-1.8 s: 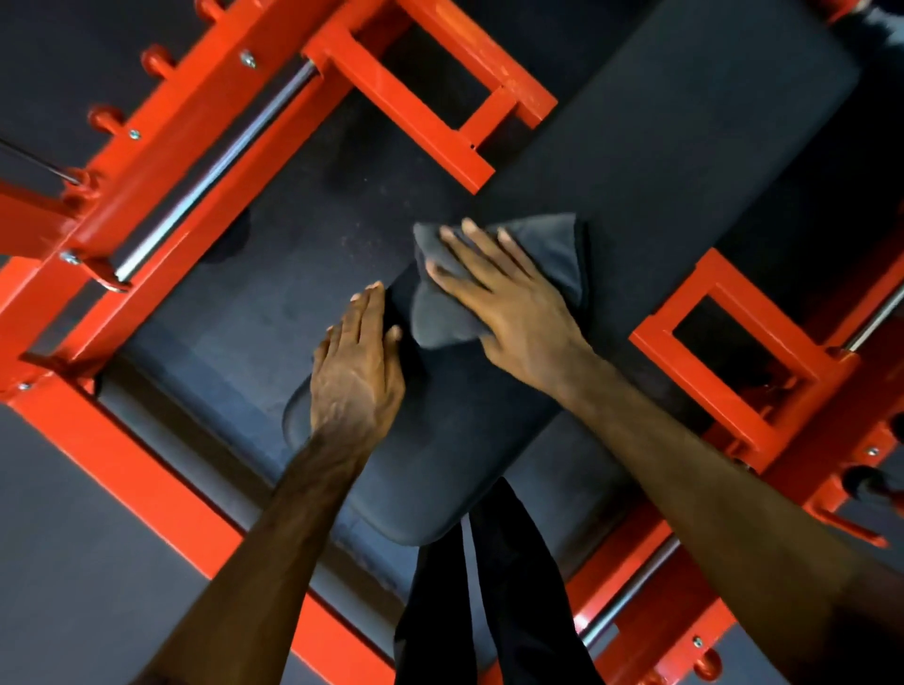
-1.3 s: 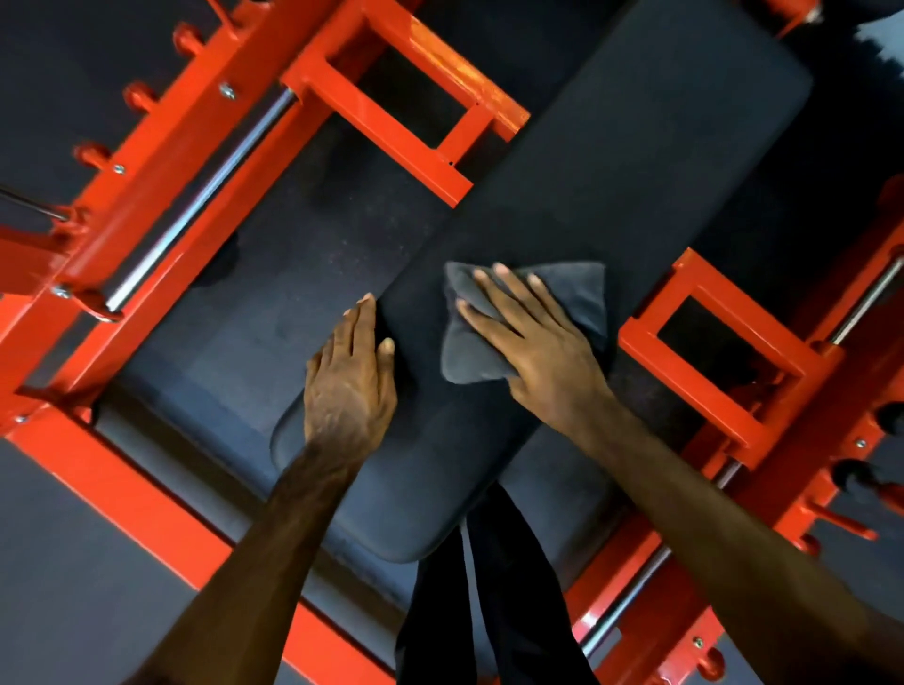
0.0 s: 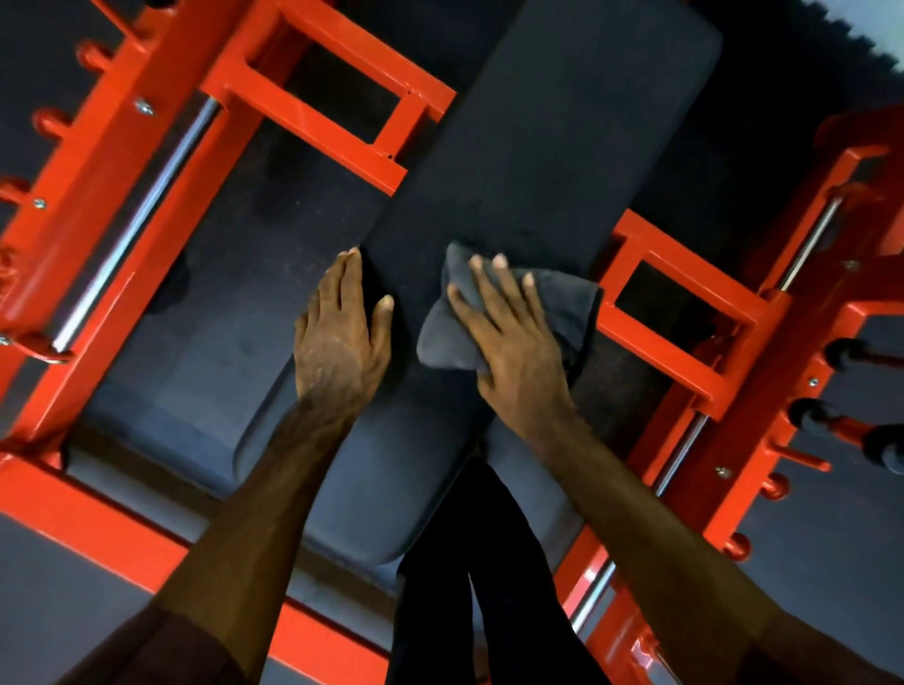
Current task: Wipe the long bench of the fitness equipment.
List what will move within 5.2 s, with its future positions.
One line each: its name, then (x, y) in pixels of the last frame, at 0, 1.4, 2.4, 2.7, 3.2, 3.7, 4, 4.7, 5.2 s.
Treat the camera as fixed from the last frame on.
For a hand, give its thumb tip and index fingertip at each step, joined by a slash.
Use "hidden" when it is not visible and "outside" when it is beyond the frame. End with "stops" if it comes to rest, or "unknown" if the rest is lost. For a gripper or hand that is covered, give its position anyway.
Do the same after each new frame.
gray cleaning cloth with yellow-green lining: (508, 311) (558, 278) (526, 192) (473, 174) (494, 160) (527, 164) (564, 116) (586, 216) (620, 224)
left hand: (381, 299)/(345, 256) (405, 254)/(362, 221) (404, 256)/(363, 222) (405, 256)/(365, 223) (405, 249)/(365, 219) (426, 222)/(386, 188) (426, 221)/(386, 184) (436, 204)/(395, 168) (456, 183)/(413, 143)
right hand: (496, 365)/(473, 293) (539, 306)/(516, 247) (518, 225)/(472, 163) (472, 213)/(414, 167) (503, 203)/(448, 153) (525, 205)/(479, 143) (532, 155)/(518, 71) (582, 253)/(540, 193) (618, 251)/(582, 188)

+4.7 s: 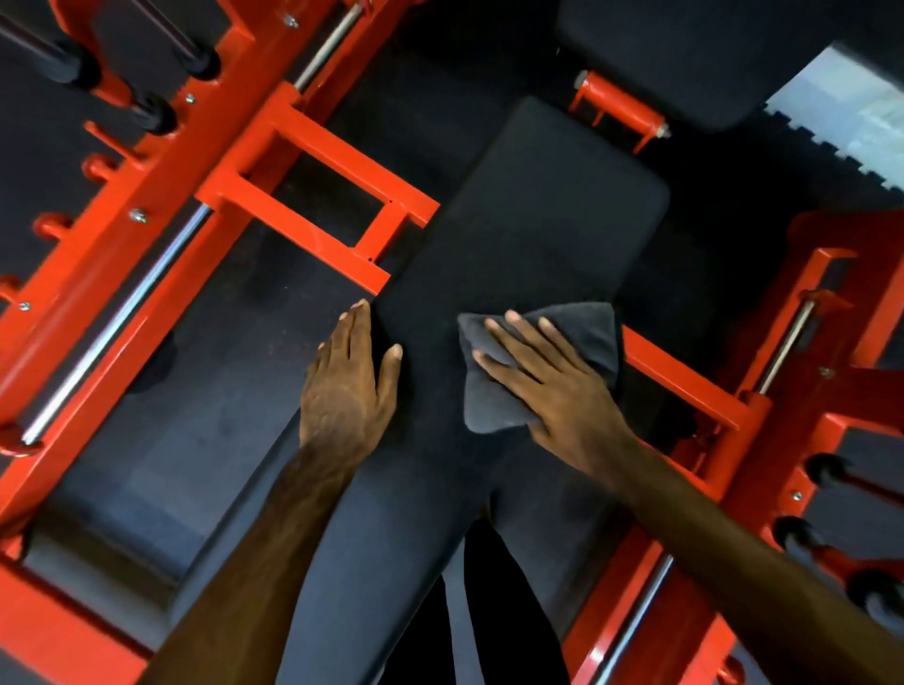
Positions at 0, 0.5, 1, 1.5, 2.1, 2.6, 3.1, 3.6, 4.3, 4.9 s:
gray cleaning cloth with yellow-green lining: (538, 362) (573, 369) (594, 352) (605, 334) (567, 254) (530, 228) (497, 205) (507, 189) (572, 186) (599, 178)
left hand: (390, 347)/(354, 308) (410, 328)/(371, 287) (417, 318)/(375, 281) (422, 307)/(383, 269) (436, 294)/(394, 257) (433, 294)/(393, 253) (434, 294)/(396, 261) (435, 291)/(396, 253) (450, 266)/(411, 234) (452, 263)/(412, 233)
right hand: (536, 393)/(491, 341) (573, 391)/(533, 336) (578, 381)/(556, 318) (585, 357)/(577, 286) (532, 285)/(523, 214) (496, 258)/(485, 184) (471, 246)/(439, 183) (494, 229)/(451, 172) (557, 216)/(521, 146) (567, 228)/(546, 153)

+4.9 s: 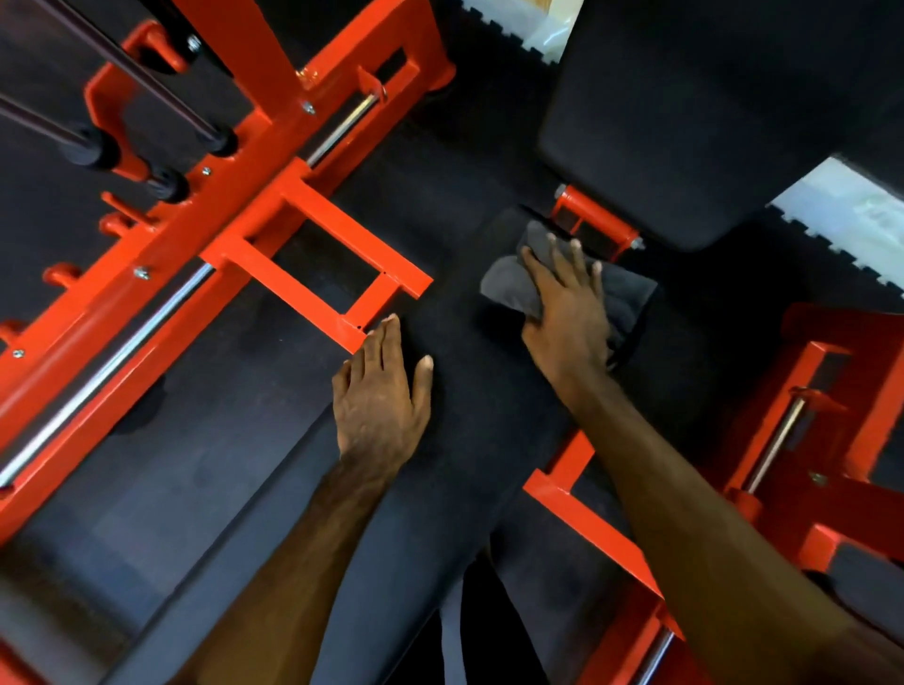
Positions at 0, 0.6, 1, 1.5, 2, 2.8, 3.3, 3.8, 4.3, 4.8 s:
gray cleaning cloth with yellow-green lining: (569, 290) (571, 335) (614, 308) (579, 284) (569, 259) (499, 235) (449, 262) (419, 303) (376, 360) (314, 436)
left hand: (421, 361)/(385, 327) (424, 358)/(389, 322) (443, 335)/(409, 298) (451, 327)/(415, 288) (448, 328)/(416, 287) (392, 379)/(367, 344) (336, 430)/(323, 403) (282, 488)/(281, 466) (225, 558)/(232, 533) (162, 635)/(174, 600)
right hand: (537, 332)/(520, 261) (561, 381)/(532, 318) (592, 358)/(575, 283) (558, 317)/(536, 256) (545, 298)/(526, 233) (491, 266)/(461, 231) (401, 299)/(421, 273) (368, 333)/(381, 312) (321, 390)/(348, 364) (254, 471)/(286, 438)

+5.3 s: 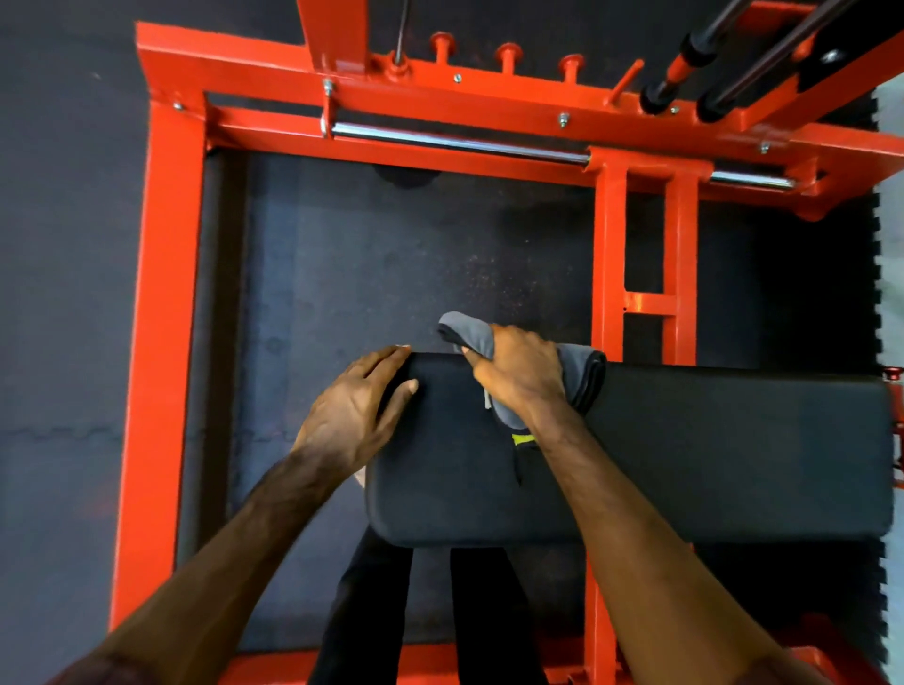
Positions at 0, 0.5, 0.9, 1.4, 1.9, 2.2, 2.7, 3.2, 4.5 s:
gray cleaning cloth with yellow-green lining: (525, 370) (428, 359) (411, 430) (402, 597) (405, 544) (421, 547) (445, 553) (575, 543) (731, 547)
left hand: (411, 383)/(404, 351) (324, 418)/(332, 401) (318, 403)/(327, 387) (399, 401)/(420, 367) (467, 411)/(483, 357) (471, 408)/(486, 354) (492, 410)/(509, 357) (566, 416)/(581, 362) (746, 417)/(749, 365)
right hand: (469, 351)/(483, 344) (380, 389)/(377, 358) (339, 467)/(348, 448) (365, 613)/(372, 546) (452, 546)/(455, 552) unknown

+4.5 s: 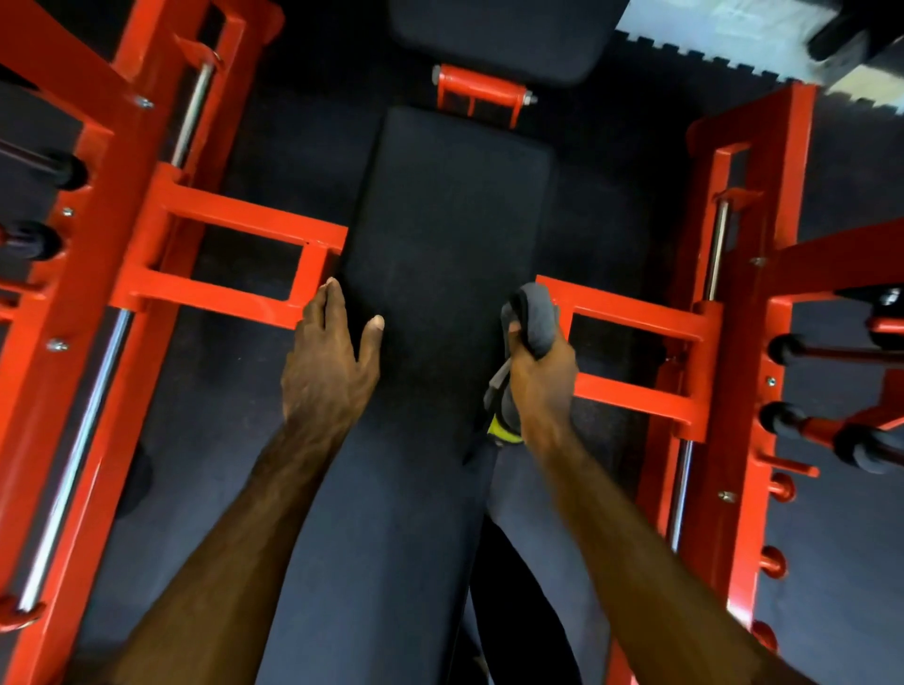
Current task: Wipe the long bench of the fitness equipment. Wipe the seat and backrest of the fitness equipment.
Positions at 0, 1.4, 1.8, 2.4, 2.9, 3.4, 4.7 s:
gray cleaning cloth with yellow-green lining: (523, 353) (530, 148) (417, 107) (335, 281) (228, 664) outside hidden
left hand: (374, 318)/(327, 282) (397, 249)/(343, 212) (376, 262)/(338, 230) (304, 495)/(279, 461) outside outside unknown
right hand: (512, 317)/(523, 311) (511, 157)/(507, 106) (392, 132)/(373, 76) (324, 347)/(299, 328) outside outside unknown

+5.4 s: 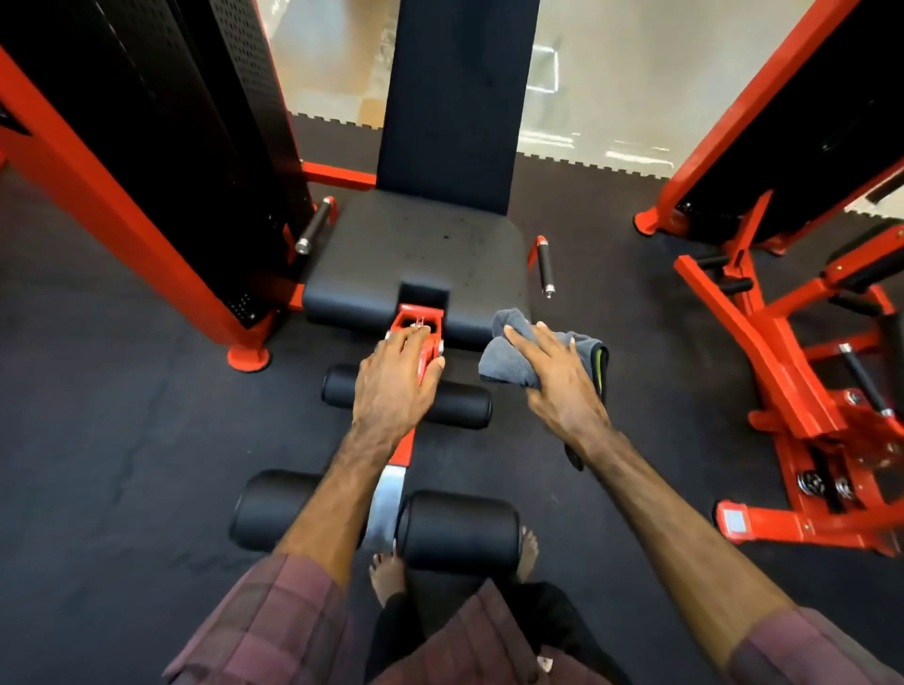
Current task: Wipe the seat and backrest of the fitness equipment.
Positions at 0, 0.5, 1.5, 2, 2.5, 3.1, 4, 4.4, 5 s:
gray cleaning cloth with yellow-green lining: (545, 359) (503, 277) (496, 279) (498, 276) (499, 288) (517, 289) (508, 271) (493, 264) (515, 248)
left hand: (437, 360)/(424, 331) (450, 306)/(434, 291) (451, 308)/(440, 292) (452, 309)/(438, 300) (453, 309)/(438, 302) (453, 310)/(438, 304) (455, 307)/(437, 308) (465, 287)/(442, 302) (469, 288)/(440, 303)
right hand: (540, 379)/(512, 325) (510, 304)/(476, 271) (492, 299)/(470, 271) (495, 304)/(474, 270) (500, 315)/(472, 280) (528, 315)/(492, 287) (523, 290)/(485, 273) (515, 287)/(476, 266) (525, 268)/(489, 248)

